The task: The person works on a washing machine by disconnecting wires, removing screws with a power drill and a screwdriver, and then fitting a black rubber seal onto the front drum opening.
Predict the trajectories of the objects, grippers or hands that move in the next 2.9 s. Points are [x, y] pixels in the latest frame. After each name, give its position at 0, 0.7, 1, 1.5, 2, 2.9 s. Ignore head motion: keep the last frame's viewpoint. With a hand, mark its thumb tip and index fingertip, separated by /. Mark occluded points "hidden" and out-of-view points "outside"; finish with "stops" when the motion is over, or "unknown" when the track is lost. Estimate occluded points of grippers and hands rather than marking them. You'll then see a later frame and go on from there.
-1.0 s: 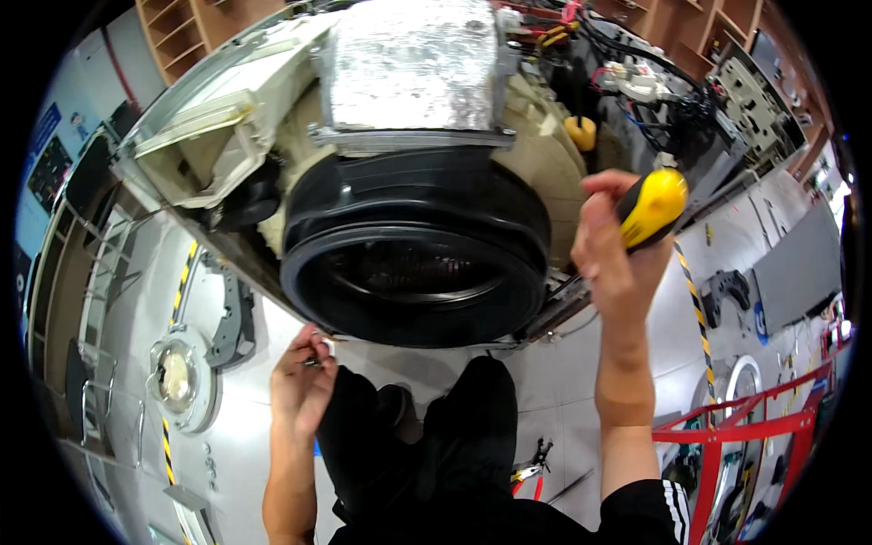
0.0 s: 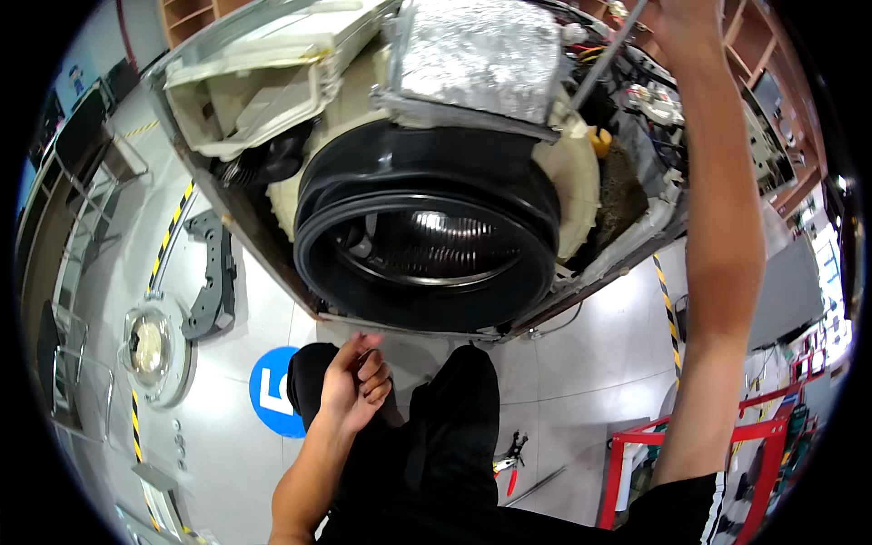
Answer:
yellow and black screwdriver: [620, 38] [294, 286] [241, 344] [310, 346] [251, 426] [277, 469]
small metal screws: [364, 357] [260, 494] hidden hidden hidden hidden
left hand: [355, 340]/[371, 346] [247, 489]/[241, 476] outside outside outside outside

